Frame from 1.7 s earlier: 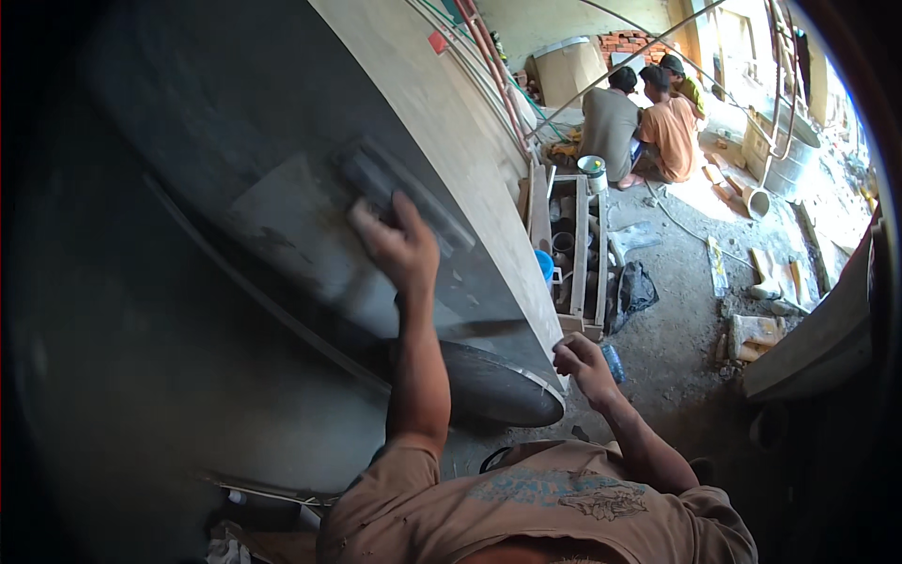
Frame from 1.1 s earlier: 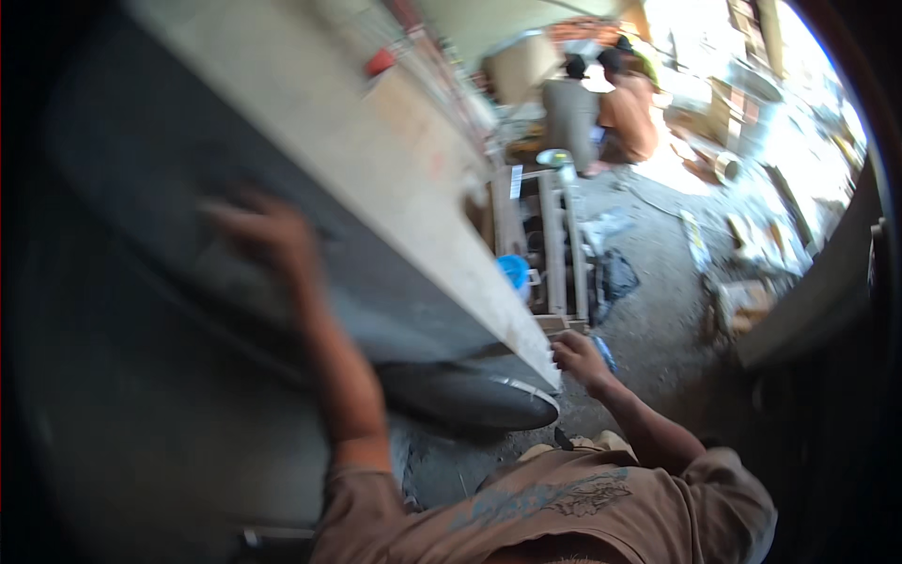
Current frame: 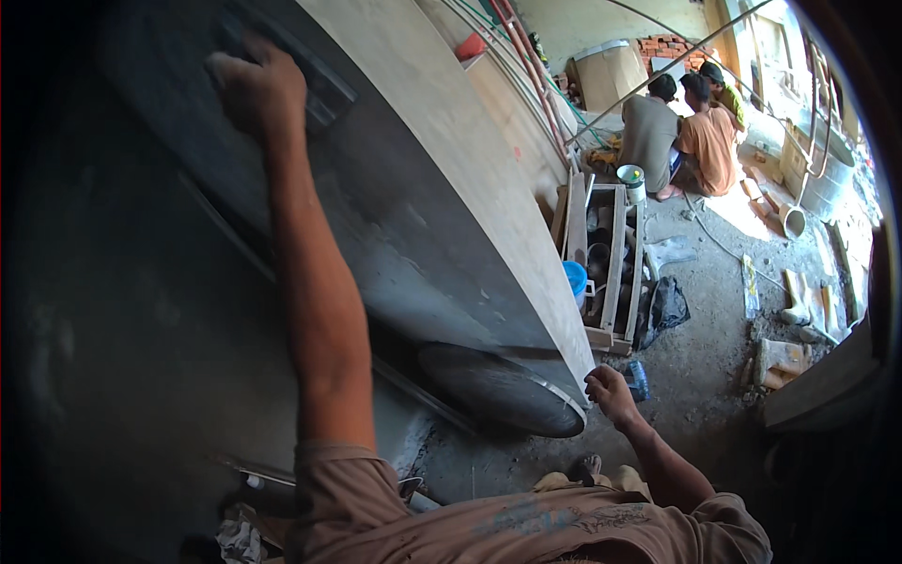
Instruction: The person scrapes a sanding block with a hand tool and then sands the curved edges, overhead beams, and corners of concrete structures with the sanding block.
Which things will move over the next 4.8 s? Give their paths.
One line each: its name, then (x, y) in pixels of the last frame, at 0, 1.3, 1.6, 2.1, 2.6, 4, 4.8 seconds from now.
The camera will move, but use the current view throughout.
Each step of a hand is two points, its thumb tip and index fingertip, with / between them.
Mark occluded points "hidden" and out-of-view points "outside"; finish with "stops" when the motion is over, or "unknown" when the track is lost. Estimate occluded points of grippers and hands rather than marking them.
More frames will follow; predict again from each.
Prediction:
gray rectangular sanding block: (289, 68) (450, 226) (336, 127) (377, 148) (371, 185) (730, 501) hidden
left hand: (264, 45)/(229, 69) (430, 199)/(390, 186) (310, 106)/(276, 123) (347, 129)/(314, 144) (339, 161)/(324, 184) (734, 485)/(736, 485) unknown
right hand: (587, 378)/(586, 383) (628, 378)/(625, 383) (635, 383)/(633, 390) (647, 396)/(644, 402) (663, 402)/(661, 407) (696, 539)/(712, 527) unknown

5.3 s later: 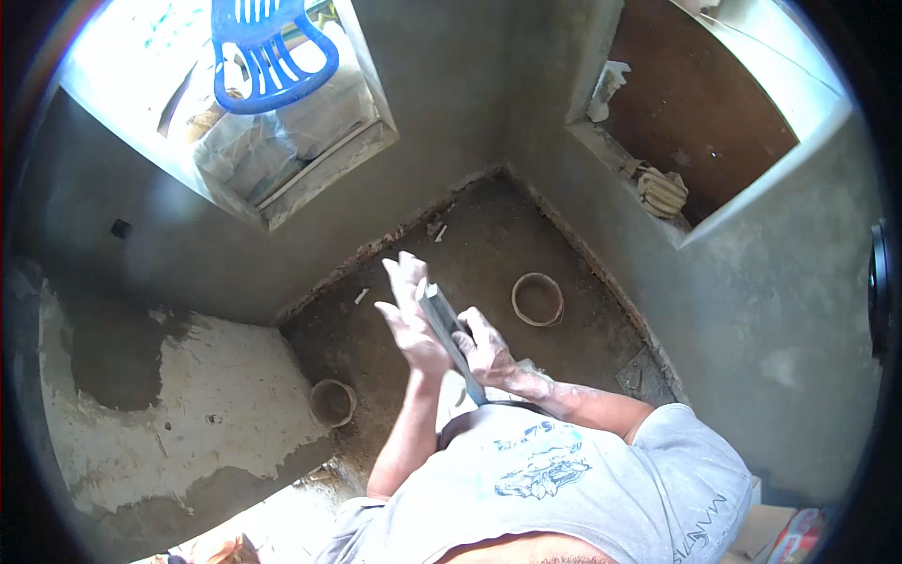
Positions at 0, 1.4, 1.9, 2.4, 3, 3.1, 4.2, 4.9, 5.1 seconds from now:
gray rectangular sanding block: (451, 343) (370, 108) (368, 95) (379, 84) (374, 62) (389, 83) (383, 76) (401, 108) (381, 98)
left hand: (373, 305)/(391, 262) (412, 317)/(402, 326) (467, 339)/(451, 350) (467, 333)/(452, 340) (468, 329)/(455, 337) (468, 329)/(455, 336) (461, 330)/(450, 338) (471, 331)/(463, 343) (476, 337)/(468, 349)
right hand: (457, 333)/(459, 326) (379, 99)/(366, 92) (369, 87)/(359, 100) (378, 72)/(371, 90) (378, 53)/(365, 70) (388, 70)/(383, 91) (386, 68)/(378, 89) (401, 99)/(393, 115) (384, 92)/(380, 111)

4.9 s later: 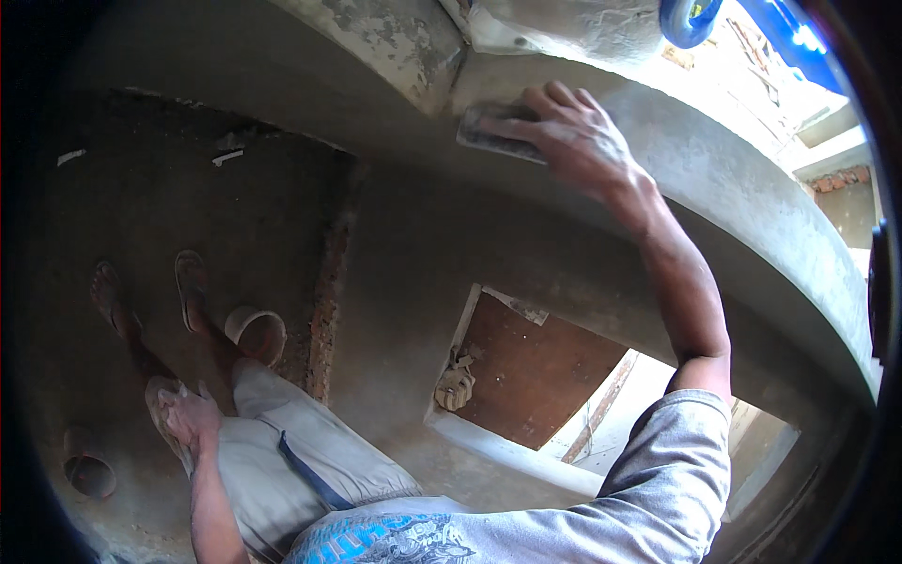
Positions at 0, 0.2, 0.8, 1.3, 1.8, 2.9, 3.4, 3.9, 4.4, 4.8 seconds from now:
gray rectangular sanding block: (521, 135) (550, 90) (500, 122) (515, 109) (516, 79) (521, 120) (532, 98) (573, 107) (613, 138) (653, 153)
right hand: (541, 136)/(502, 110) (562, 101)/(515, 77) (517, 126)/(470, 113) (503, 122)/(473, 97) (522, 87)/(477, 67) (525, 127)/(482, 106) (528, 108)/(479, 85) (576, 116)/(544, 77) (622, 148)/(584, 110) (668, 165)/(627, 122)

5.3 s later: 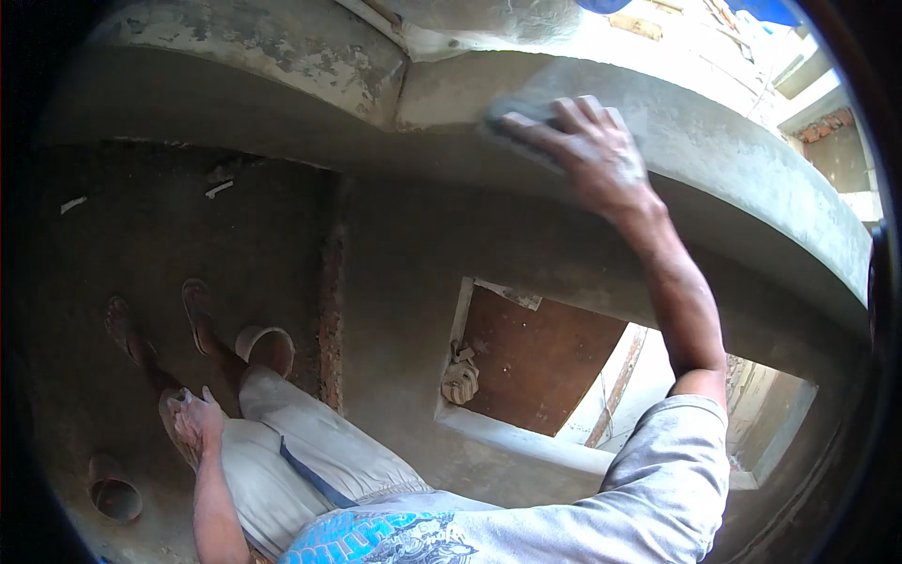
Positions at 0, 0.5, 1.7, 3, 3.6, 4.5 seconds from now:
gray rectangular sanding block: (557, 137) (574, 148) (744, 212) (611, 173) (646, 170) (639, 164)
left hand: (202, 390)/(182, 393) (205, 382)/(185, 382) (168, 399)/(153, 391) (169, 401)/(166, 399) stops
right hand: (573, 137)/(520, 107) (589, 154)/(543, 122) (746, 215)/(728, 170) (600, 187)/(571, 144) (635, 180)/(612, 129) (627, 175)/(603, 126)

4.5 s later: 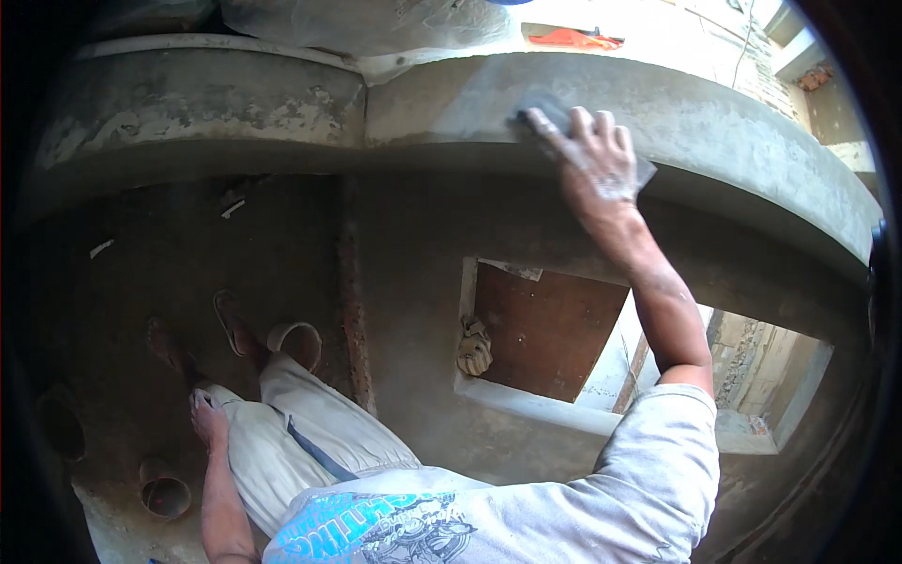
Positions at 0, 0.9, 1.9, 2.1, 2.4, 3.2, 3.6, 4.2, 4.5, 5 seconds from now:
gray rectangular sanding block: (581, 142) (723, 164) (840, 256) (746, 204) (676, 234) (361, 347) (278, 370) (320, 400) (321, 368) (262, 358)
left hand: (209, 398)/(205, 397) (195, 387)/(190, 387) (191, 374)/(182, 374) (196, 376)/(184, 370) (179, 365)/(173, 363) (369, 293)/(352, 277) (254, 320)/(256, 324) (225, 441)/(198, 430) (250, 438)/(230, 438) (231, 459)/(232, 455)
right hand: (571, 154)/(538, 114) (718, 174)/(705, 123) (842, 231)/(847, 217) (741, 191)/(745, 155) unknown

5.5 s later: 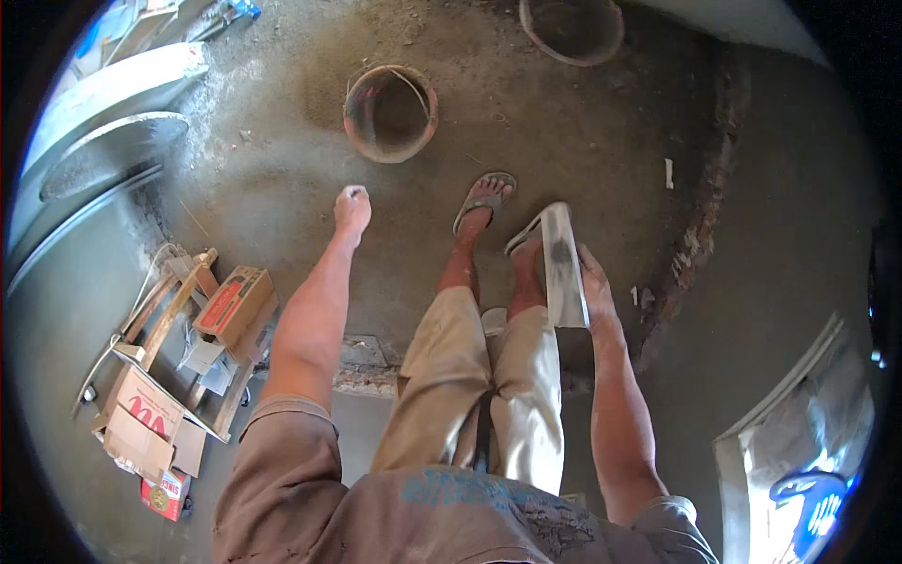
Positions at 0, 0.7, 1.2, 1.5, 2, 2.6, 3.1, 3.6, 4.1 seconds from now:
gray rectangular sanding block: (564, 266) (430, 161) (463, 169) (504, 192) (557, 239) (659, 438) (656, 477) (726, 527) (722, 503)
cement-stained orange bucket: (390, 114) (419, 118) (428, 119) (411, 122) (400, 114) stops
left hand: (362, 191)/(362, 191) (372, 127)/(373, 129) (385, 144)/(385, 144) (381, 161)/(376, 163) (387, 184)/(390, 185) (458, 225)/(450, 221) (556, 276)/(547, 250) (536, 272)/(534, 239) (495, 292)/(491, 255)
right hand: (568, 257)/(558, 246) (420, 142)/(420, 146) (462, 159)/(453, 158) (501, 191)/(498, 178) (569, 235)/(551, 216) (672, 450)/(688, 398) (665, 482)/(675, 458) (723, 535)/(741, 514) (716, 507)/(721, 486)

